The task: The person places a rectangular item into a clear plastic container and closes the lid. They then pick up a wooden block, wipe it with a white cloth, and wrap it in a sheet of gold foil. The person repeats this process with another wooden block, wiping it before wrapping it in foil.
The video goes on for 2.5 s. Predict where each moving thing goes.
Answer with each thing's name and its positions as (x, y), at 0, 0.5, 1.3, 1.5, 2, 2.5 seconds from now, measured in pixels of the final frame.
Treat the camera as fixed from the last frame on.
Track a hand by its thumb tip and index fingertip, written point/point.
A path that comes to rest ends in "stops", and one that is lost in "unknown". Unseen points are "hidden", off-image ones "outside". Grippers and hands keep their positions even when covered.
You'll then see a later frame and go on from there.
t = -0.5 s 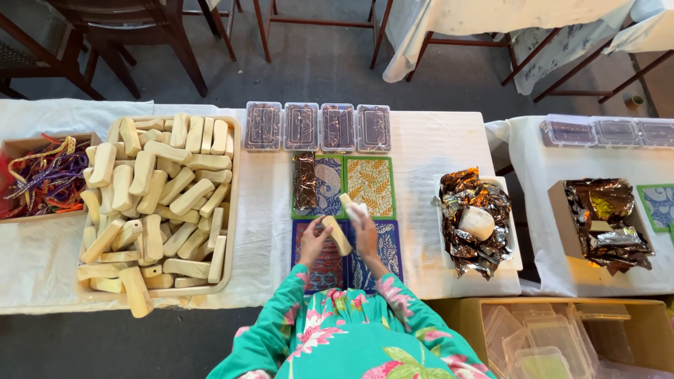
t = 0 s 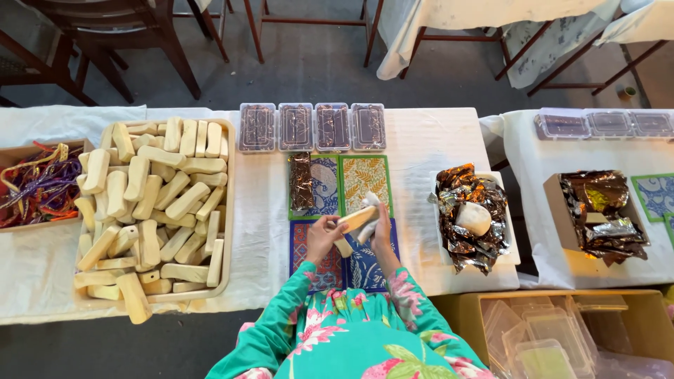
pale wooden block: (341, 243) (341, 243) (341, 243) (341, 243) (332, 236) (327, 222)
white cloth: (370, 214) (360, 198) (374, 212) (368, 212) (357, 202) (361, 206)
left hand: (346, 225)/(338, 217) (357, 236)/(342, 222) (352, 237)/(354, 223) (363, 245)/(361, 226) (346, 252)/(345, 227) (341, 232)/(327, 222)
right hand: (380, 204)/(369, 202) (369, 200)/(356, 207) (394, 207)/(370, 208) (380, 210)/(356, 205) (354, 211)/(357, 208) (364, 210)/(361, 211)

